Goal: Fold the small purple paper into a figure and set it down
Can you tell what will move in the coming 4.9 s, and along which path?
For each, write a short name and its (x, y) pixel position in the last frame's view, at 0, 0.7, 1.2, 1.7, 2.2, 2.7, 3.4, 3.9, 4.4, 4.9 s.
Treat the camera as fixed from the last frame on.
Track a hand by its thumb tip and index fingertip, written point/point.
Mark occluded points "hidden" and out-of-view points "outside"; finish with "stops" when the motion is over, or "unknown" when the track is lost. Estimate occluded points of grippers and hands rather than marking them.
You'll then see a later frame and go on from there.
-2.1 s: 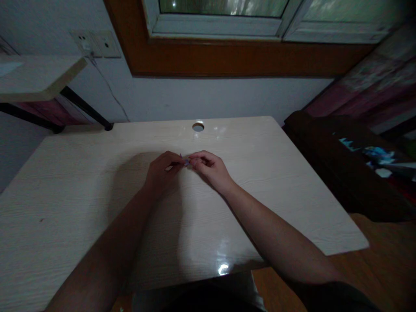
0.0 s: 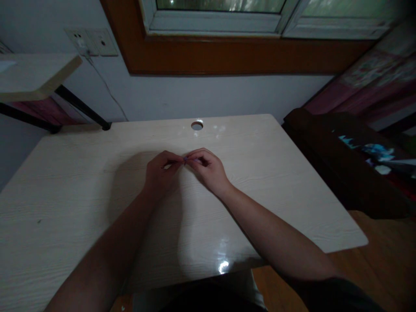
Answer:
left hand: (181, 162)/(180, 161) (183, 162)/(176, 155) (184, 162)/(174, 153) (185, 162)/(174, 156) (183, 163)/(182, 162) (183, 165)/(185, 163) (186, 164)/(183, 160) (186, 162)/(183, 159) (186, 162)/(183, 159) (185, 162)/(179, 156)

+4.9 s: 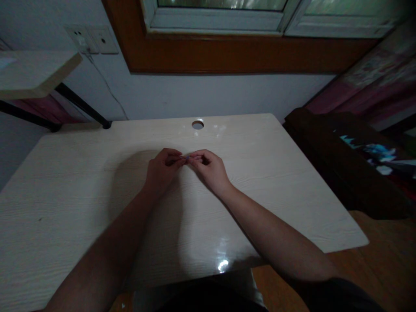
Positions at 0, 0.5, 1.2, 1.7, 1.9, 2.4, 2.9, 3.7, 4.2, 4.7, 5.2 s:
left hand: (185, 161)/(179, 155) (184, 160)/(177, 153) (184, 160)/(176, 151) (185, 160)/(174, 154) (185, 161)/(174, 154) (186, 160)/(183, 162) (185, 160)/(183, 162) (185, 161)/(182, 164) (181, 157)/(180, 160) (180, 157)/(178, 155) (180, 159)/(183, 157)

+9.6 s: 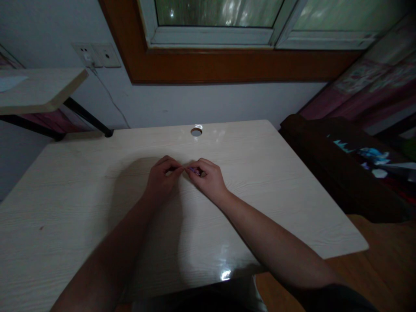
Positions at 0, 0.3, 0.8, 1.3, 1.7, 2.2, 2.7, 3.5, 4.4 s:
left hand: (182, 169)/(182, 171) (179, 167)/(179, 170) (181, 166)/(182, 167) (181, 166)/(181, 168) (183, 168)/(182, 170) (182, 167)/(182, 170) (178, 164)/(178, 161) (179, 166)/(179, 166) (181, 165)/(180, 167)

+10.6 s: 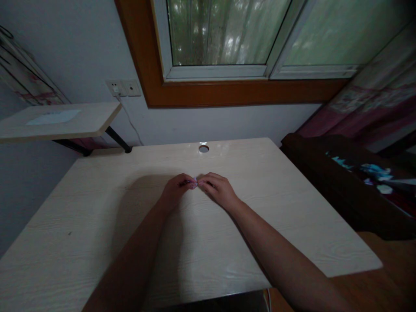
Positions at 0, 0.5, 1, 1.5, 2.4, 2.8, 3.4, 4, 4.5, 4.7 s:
small purple folded paper: (196, 182) (196, 183) (190, 180) (193, 181) (210, 169) (206, 170) (199, 180) (200, 182) stops
left hand: (195, 184)/(195, 183) (195, 185)/(195, 186) (186, 181)/(187, 180) (191, 183)/(191, 181) (189, 180)/(189, 175) (189, 180)/(189, 176) (192, 183)/(193, 180) (195, 186)/(200, 183) stops
right hand: (201, 184)/(196, 184) (202, 186)/(198, 188) (206, 179)/(205, 182) (199, 184)/(197, 185) (212, 170)/(211, 171) (210, 173)/(209, 175) (204, 181)/(203, 183) stops

